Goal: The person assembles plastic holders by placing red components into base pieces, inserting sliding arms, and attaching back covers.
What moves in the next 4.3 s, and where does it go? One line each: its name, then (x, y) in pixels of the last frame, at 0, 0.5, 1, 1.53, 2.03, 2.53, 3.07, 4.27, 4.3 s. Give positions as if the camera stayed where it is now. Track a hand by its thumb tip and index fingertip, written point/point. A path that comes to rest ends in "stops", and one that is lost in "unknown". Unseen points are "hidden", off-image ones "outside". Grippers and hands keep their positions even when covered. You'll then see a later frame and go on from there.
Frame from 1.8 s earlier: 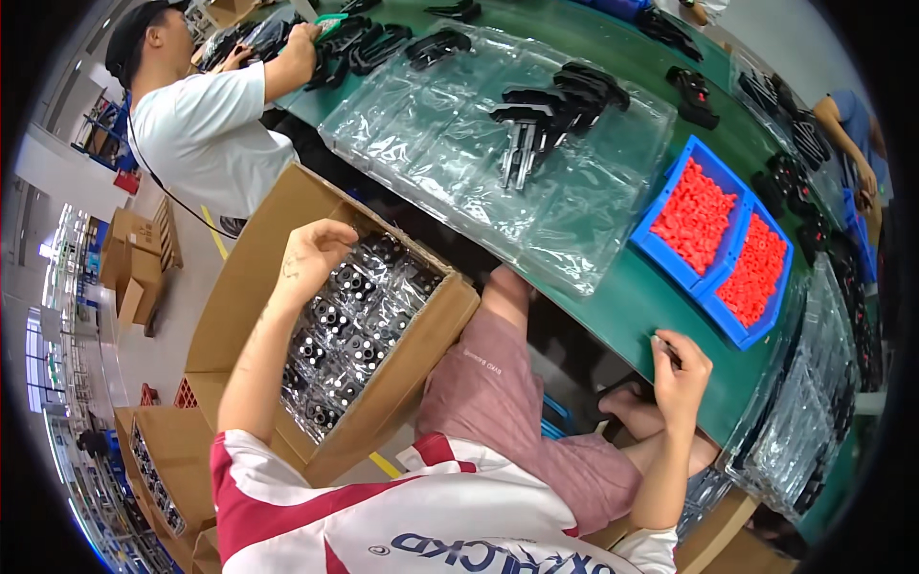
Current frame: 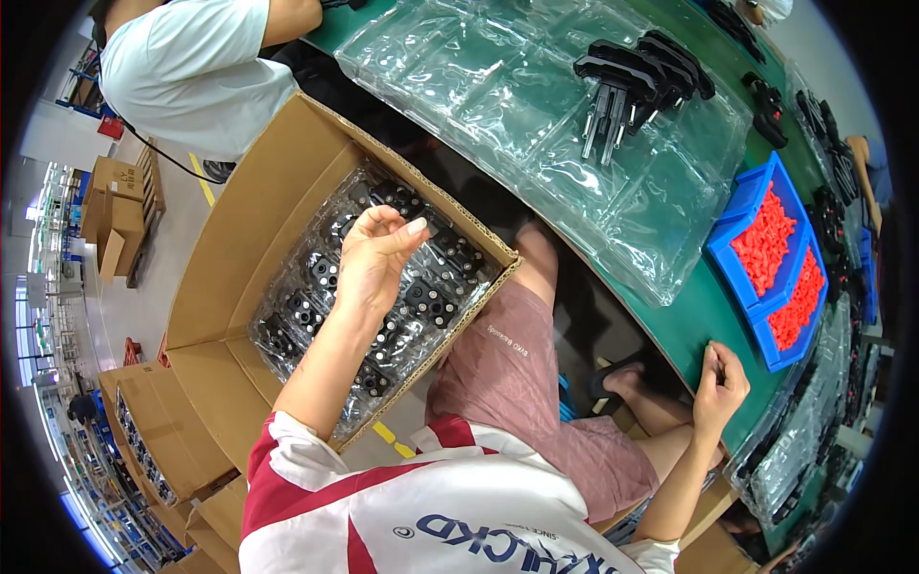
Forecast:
black tweezers: (719, 370) (720, 372) (718, 369) (721, 363) (774, 198) (776, 192) (749, 404) hidden hidden
black holder base piece: hidden hidden hidden hidden (364, 216) (577, 388) (681, 389) stops
red plastic button: hidden hidden hidden hidden hidden hidden (738, 381) (701, 357) (701, 356)
left hand: (413, 232)/(395, 214) (436, 216)/(430, 204) (396, 199)/(390, 183) (404, 199)/(391, 188) (345, 208)/(349, 202) (559, 372)/(573, 363) (684, 371)/(696, 356) (678, 371)/(707, 343) (676, 372)/(707, 343)
right hand: (711, 354)/(713, 348) (711, 354)/(713, 347) (712, 354)/(713, 346) (715, 352)/(714, 346) (777, 211)/(773, 208) (775, 205)/(771, 202) (734, 393)/(741, 380) (788, 314)/(789, 299) (786, 309)/(787, 294)

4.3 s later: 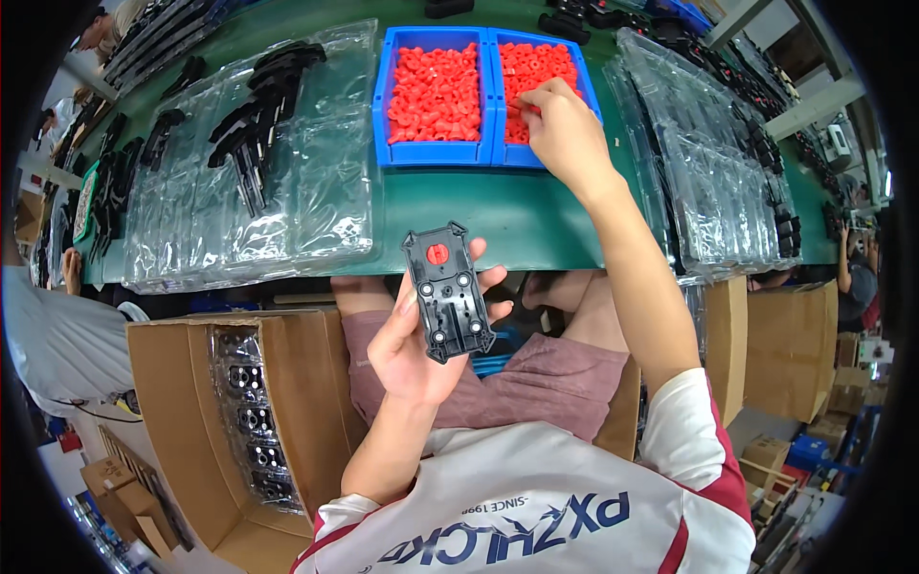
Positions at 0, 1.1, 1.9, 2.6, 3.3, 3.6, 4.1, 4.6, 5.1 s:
black holder base piece: (448, 291) (440, 291) (341, 309) (323, 328) (378, 298) (403, 300) (479, 302) (464, 302) (449, 296)
red plastic button: (437, 254) (427, 255) (324, 280) (309, 298) (363, 267) (393, 266) (471, 268) (460, 269) (441, 263)
small red gear: hidden (435, 287) (336, 309) (326, 328) (377, 298) (402, 301) (479, 305) (470, 308) hidden
black T-shaped sliding arm: (238, 149) (238, 149) (238, 149) (242, 152) (334, 228) (385, 239) (464, 228) (458, 241) (436, 234)
left hand: (411, 294)/(441, 235) (409, 309)/(420, 244) (330, 332)/(326, 271) (313, 327)/(314, 282) (315, 299)/(352, 253) (369, 307)/(396, 248) (468, 312)/(476, 253) (464, 305)/(465, 255) (460, 303)/(452, 247)
right hand: (534, 111)/(524, 99) (447, 289)/(426, 270) (361, 307)/(323, 296) (271, 149)/(259, 136) (403, 251)/(367, 211) (456, 276)/(431, 226) (525, 267)/(504, 222) (535, 261)/(529, 254) (612, 200)/(597, 233)

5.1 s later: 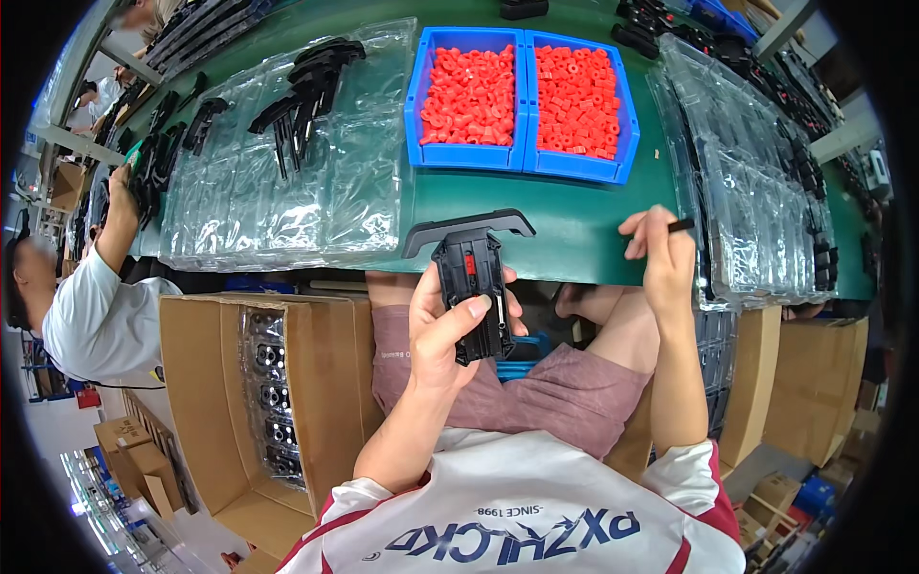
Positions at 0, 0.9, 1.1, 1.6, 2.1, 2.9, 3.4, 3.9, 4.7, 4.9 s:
black tweezers: (675, 227) (575, 374) (558, 389) (571, 384) (584, 378) (556, 405) (560, 413) (781, 376) hidden hidden
black holder base piece: (474, 298) (465, 287) (459, 287) (447, 289) (471, 289) (478, 299) (483, 303) (540, 294) (532, 290) (530, 275)
red plastic button: (470, 264) (449, 252) (442, 256) (424, 262) (459, 255) (470, 257) (476, 268) (533, 257) (524, 253) (517, 239)
black T-shaped sliding arm: (468, 235) (446, 223) (436, 229) (411, 239) (456, 222) (467, 228) (488, 239) (547, 225) (513, 227) (503, 212)
left hand: (484, 306)/(483, 250) (473, 287)/(454, 244) (467, 284)/(446, 242) (451, 287)/(422, 248) (476, 287)/(463, 241) (480, 293)/(485, 246) (494, 311)/(489, 255) (554, 297)/(554, 251) (535, 300)/(522, 244) (522, 317)/(518, 241)
right hand: (652, 217)/(634, 249) (539, 362)/(527, 365) (523, 368)/(516, 367) (509, 366)/(504, 358) (542, 360)/(523, 369) (510, 387)/(496, 386) (516, 394)/(500, 383) (740, 337)/(731, 314) (795, 147)/(795, 139) (779, 172)/(778, 157)

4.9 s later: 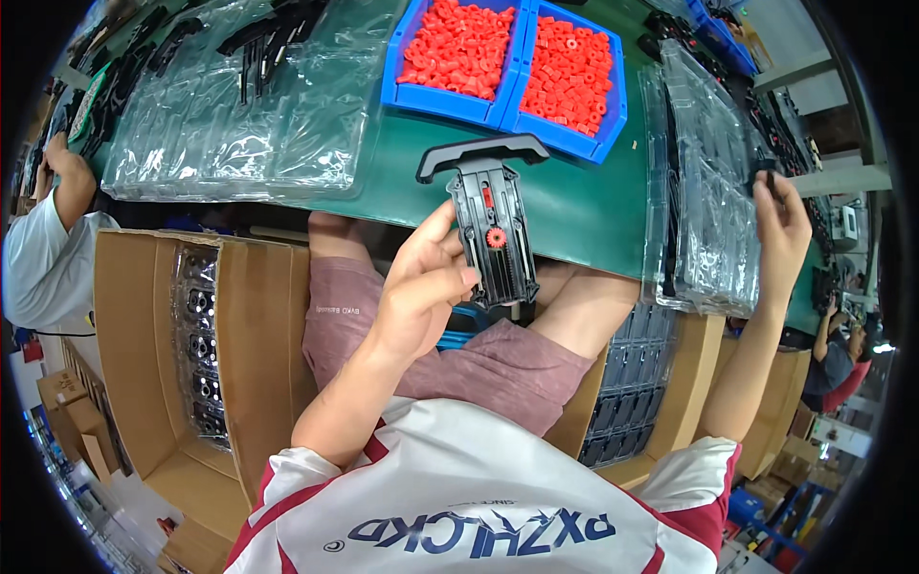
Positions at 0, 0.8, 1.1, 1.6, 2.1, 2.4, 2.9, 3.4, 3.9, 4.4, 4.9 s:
black tweezers: hidden (611, 322) (577, 311) (559, 327) (651, 318) hidden hidden hidden hidden hidden (638, 343)
black holder base piece: (494, 237) (493, 243) (490, 254) (493, 264) (492, 269) (487, 272) (481, 262) (481, 240) (492, 258) (508, 278) (524, 267)
red plastic button: (487, 197) (486, 203) (491, 214) (496, 227) (496, 233) (491, 236) (483, 228) (477, 203) (488, 220) (509, 238) (529, 233)
small red gear: (495, 237) (495, 241) (492, 255) (495, 267) (495, 269) (490, 273) (482, 264) (481, 240) (495, 256) (508, 276) (524, 267)
black T-shaped sliding arm: (482, 161) (483, 168) (491, 179) (499, 194) (500, 200) (494, 204) (487, 196) (475, 171) (487, 187) (511, 208) (531, 205)
black forked sliding arm with corner grips: (768, 175) (578, 208) (578, 208) (578, 208) (578, 208) (578, 208) (575, 224) (513, 304) (510, 309) (528, 329) (530, 320)
left hand: (481, 279)/(486, 200) (474, 286)/(470, 194) (487, 279)/(484, 207) (492, 285)/(489, 221) (492, 285)/(493, 230) (484, 279)/(487, 227) (477, 271)/(480, 224) (459, 251)/(457, 198) (487, 280)/(481, 215) (505, 267)/(512, 233) (526, 257)/(529, 228)
right hand: (759, 191)/(760, 178) (682, 280)/(629, 322) (603, 303)/(549, 322) (528, 338)/(515, 329) (628, 295)/(613, 272) (605, 231)/(607, 202) (571, 261)/(583, 244) (508, 345)/(533, 328) (498, 343)/(523, 327) (511, 362)/(535, 348) (629, 345)/(635, 336)

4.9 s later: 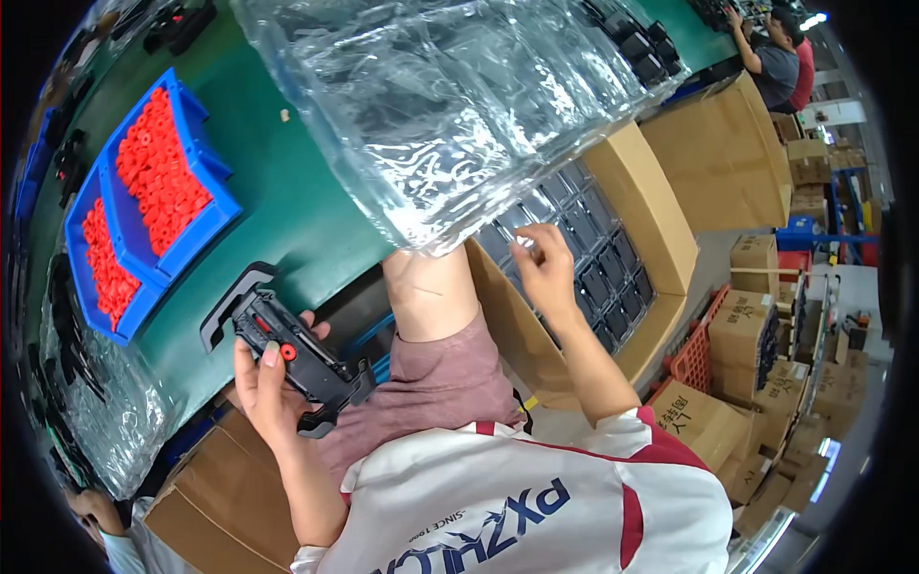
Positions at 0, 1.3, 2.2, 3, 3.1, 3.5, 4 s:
black tweezers: (526, 243) (582, 263) hidden hidden hidden hidden hidden
black holder base piece: (287, 352) (353, 335) (376, 355) (370, 350) (369, 347) (342, 369) (333, 367)
red plastic button: (263, 324) (282, 335) hidden hidden hidden hidden hidden
small red gear: (287, 352) (308, 365) hidden hidden hidden hidden hidden
black T-shaped sliding arm: (240, 304) (308, 278) (322, 298) (337, 302) (337, 296) (313, 339) (299, 339)
black forked sliding arm with corner grips: (329, 392) (357, 394) (379, 439) (381, 419) (381, 413) (350, 412) (348, 414)
black flat back cover: hidden (550, 291) (302, 415) (296, 407) (297, 403) (289, 412) (278, 413)
left hand: (274, 351)/(265, 313) (293, 365)/(276, 327) (287, 422)/(263, 379) (312, 420)/(262, 377) (312, 415)/(264, 372) (264, 411)/(251, 384) (232, 419)/(235, 390)
right hand: (517, 254)/(515, 240) (562, 265)/(554, 252) (298, 401)/(265, 386) (290, 387)/(297, 381) (291, 384)/(297, 375) (319, 417)/(318, 390) (314, 437)/(314, 412)

